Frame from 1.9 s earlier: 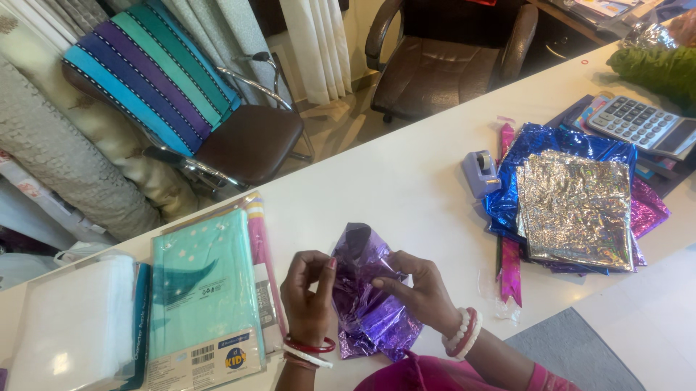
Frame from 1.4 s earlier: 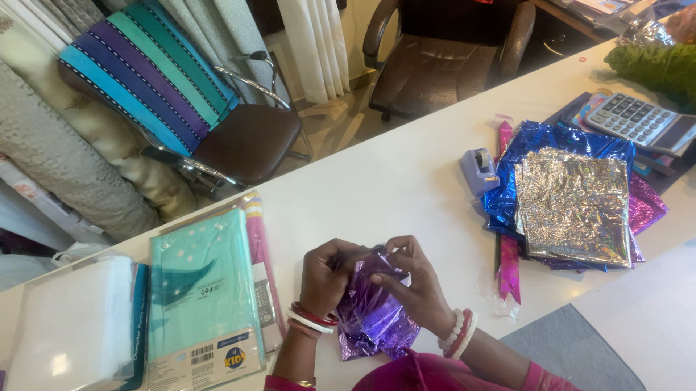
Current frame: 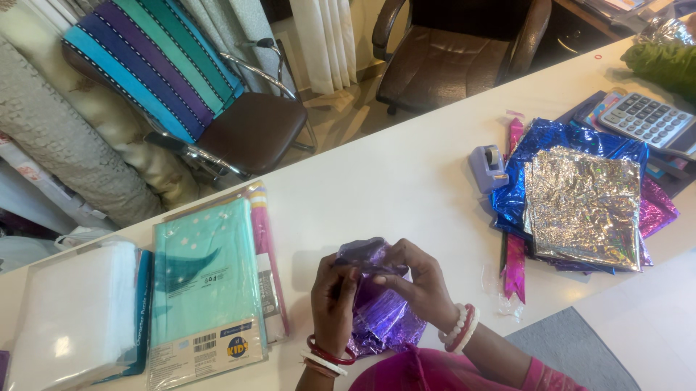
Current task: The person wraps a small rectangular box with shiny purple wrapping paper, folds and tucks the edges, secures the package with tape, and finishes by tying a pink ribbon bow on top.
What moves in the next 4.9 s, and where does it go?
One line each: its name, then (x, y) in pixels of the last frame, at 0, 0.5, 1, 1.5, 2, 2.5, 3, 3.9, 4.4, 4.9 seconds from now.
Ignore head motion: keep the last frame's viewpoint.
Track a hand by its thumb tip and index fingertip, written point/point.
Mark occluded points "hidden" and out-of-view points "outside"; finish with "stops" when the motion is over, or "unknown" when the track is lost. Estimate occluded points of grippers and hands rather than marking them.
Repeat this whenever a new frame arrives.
box wrapped in shiny purple paper: (377, 298) (382, 304) (384, 303) (393, 306) (389, 309) (382, 313) (382, 314) (387, 308) stops
left hand: (355, 272)/(359, 270) (360, 269)/(354, 264) (358, 270)/(354, 274) (359, 265)/(366, 265) (359, 258)/(362, 251) (358, 271)/(349, 272) (363, 286)/(358, 287) (379, 277)/(376, 268) (379, 270)/(373, 266) (369, 264)/(372, 262)
right hand: (376, 283)/(386, 275) (372, 274)/(378, 254) (374, 267)/(381, 266) (383, 267)/(382, 247) (381, 284)/(383, 262) (379, 293)/(380, 269) (383, 286)/(385, 267) (392, 278)/(406, 271) (400, 271)/(410, 280) (390, 288)/(395, 273)

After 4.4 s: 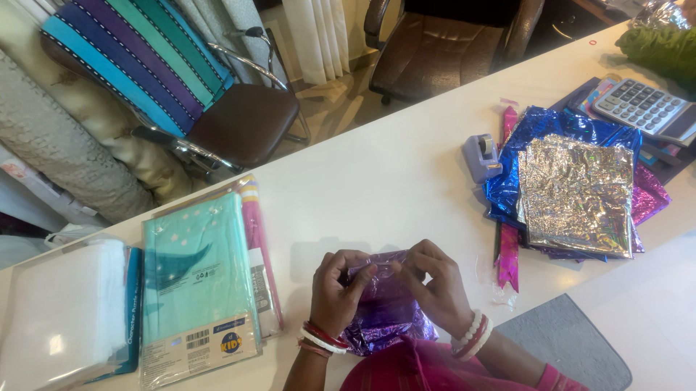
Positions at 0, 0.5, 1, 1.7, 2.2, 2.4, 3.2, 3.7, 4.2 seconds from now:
box wrapped in shiny purple paper: (383, 303) (382, 305) (381, 306) (379, 307) (378, 305) (378, 305) (378, 305) (380, 297) (378, 263)
left hand: (374, 267)/(367, 262) (363, 260)/(367, 258) (365, 259)/(364, 259) (375, 284)/(362, 282) (371, 278)/(358, 284) (370, 278)/(356, 284) (361, 279)/(348, 275) (368, 280)/(363, 277) (361, 245)/(366, 238)
right hand: (395, 267)/(406, 275) (385, 285)/(389, 269) (387, 281)/(393, 272) (386, 277)/(397, 275) (385, 273)/(402, 280) (391, 277)/(403, 282) (400, 283)/(400, 263) (397, 266)/(393, 246) (382, 228)/(378, 207)

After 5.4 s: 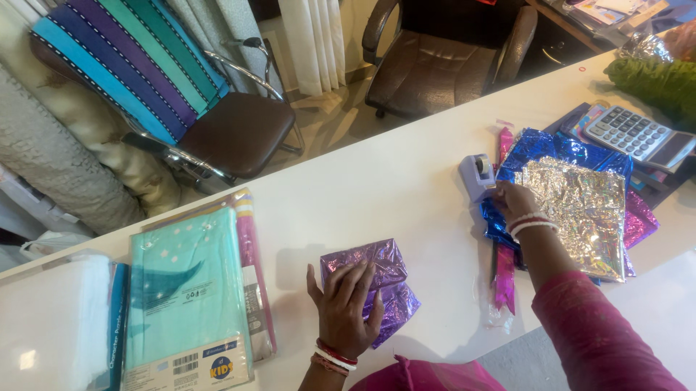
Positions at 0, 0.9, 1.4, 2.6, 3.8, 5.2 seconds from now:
left hand: (378, 292)/(372, 263) (375, 293)/(369, 265) (377, 298)/(371, 267) (379, 298)/(364, 261) (384, 296)/(372, 263) (363, 302)/(349, 274)
right hand: (498, 180)/(499, 186) (482, 202)/(486, 205) (477, 209)/(473, 214) (381, 263)/(392, 256) (379, 256)/(388, 247) (494, 182)/(495, 186)

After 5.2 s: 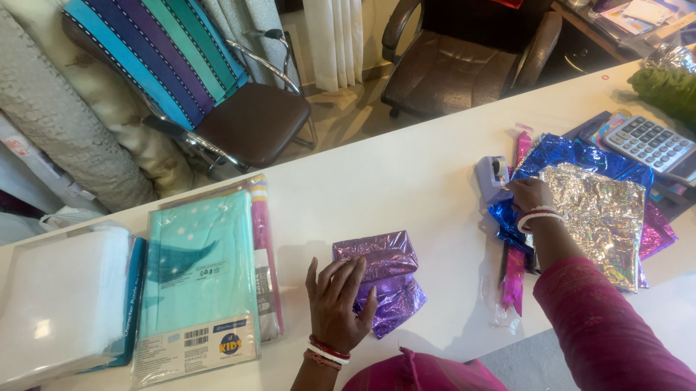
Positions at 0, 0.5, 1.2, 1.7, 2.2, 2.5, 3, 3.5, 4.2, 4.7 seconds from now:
box wrapped in shiny purple paper: (378, 280) (379, 280) (380, 279) (379, 280) (378, 290) (375, 287) (376, 288) (378, 282) (390, 287) (394, 273)
left hand: (373, 287)/(361, 259) (370, 286)/(362, 258) (368, 288)/(362, 259) (371, 289)/(361, 258) (357, 269)/(355, 253) (354, 267)/(338, 252) (354, 269)/(351, 256) (360, 293)/(317, 258) (328, 257)/(338, 244) (337, 258)/(358, 253)
right hand: (508, 182)/(509, 186) (515, 178)/(511, 184) (498, 199)/(496, 199) (492, 202)/(491, 203) (360, 250)/(361, 249) (361, 253)/(361, 242) (360, 255)/(380, 242) (399, 291)/(421, 236) (417, 238)/(394, 243) (418, 251)/(399, 255)

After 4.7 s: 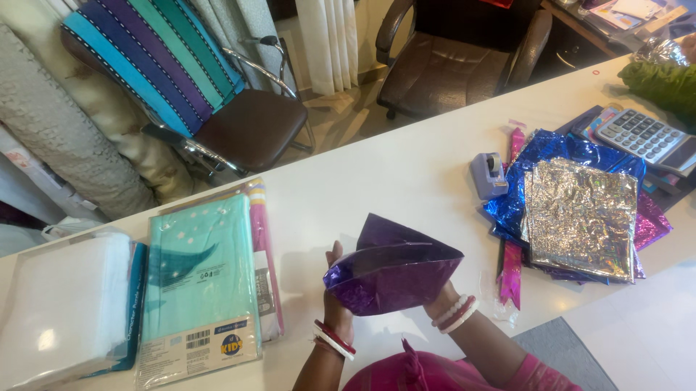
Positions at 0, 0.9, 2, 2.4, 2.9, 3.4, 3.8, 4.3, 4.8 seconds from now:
box wrapped in shiny purple paper: (391, 267) (385, 266) (373, 258) (375, 244) (377, 239) (374, 239) (369, 240) (369, 241) (364, 245)
left hand: (335, 253)/(355, 249) (390, 312)/(349, 257) (377, 288)/(355, 247) (378, 290)/(344, 242) (378, 286)/(339, 233) (380, 287)/(335, 232) (379, 285)/(339, 238) (375, 283)/(354, 249) (366, 284)/(339, 252)
right hand: (414, 245)/(396, 249) (448, 220)/(417, 223) (357, 324)/(378, 295) (355, 299)/(370, 293) (368, 286)/(367, 290) (377, 284)/(382, 282) (388, 269)/(402, 267) (365, 266)/(375, 260) (389, 293)/(410, 237)

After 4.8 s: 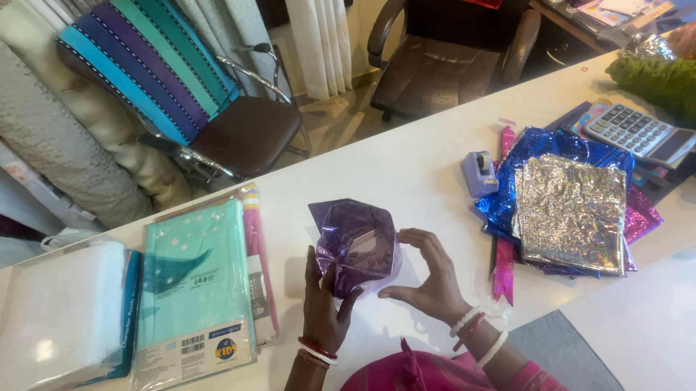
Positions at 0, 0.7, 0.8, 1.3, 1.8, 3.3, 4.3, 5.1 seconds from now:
box wrapped in shiny purple paper: (358, 248) (361, 252) (363, 255) (362, 264) (363, 271) (369, 273) (374, 272) (378, 276)
left hand: (360, 287)/(333, 255) (365, 278)/(359, 263) (364, 276)/(361, 262) (363, 268)/(365, 254) (358, 259)/(335, 239) (353, 248)/(344, 243) (363, 260)/(354, 258) (346, 254)/(347, 257)
right hand: (382, 296)/(402, 239) (380, 274)/(377, 261) (379, 271)/(381, 264) (376, 272)/(372, 261) (377, 267)/(375, 255) (379, 259)/(383, 250) (380, 257)/(392, 251) (393, 250)/(394, 240)

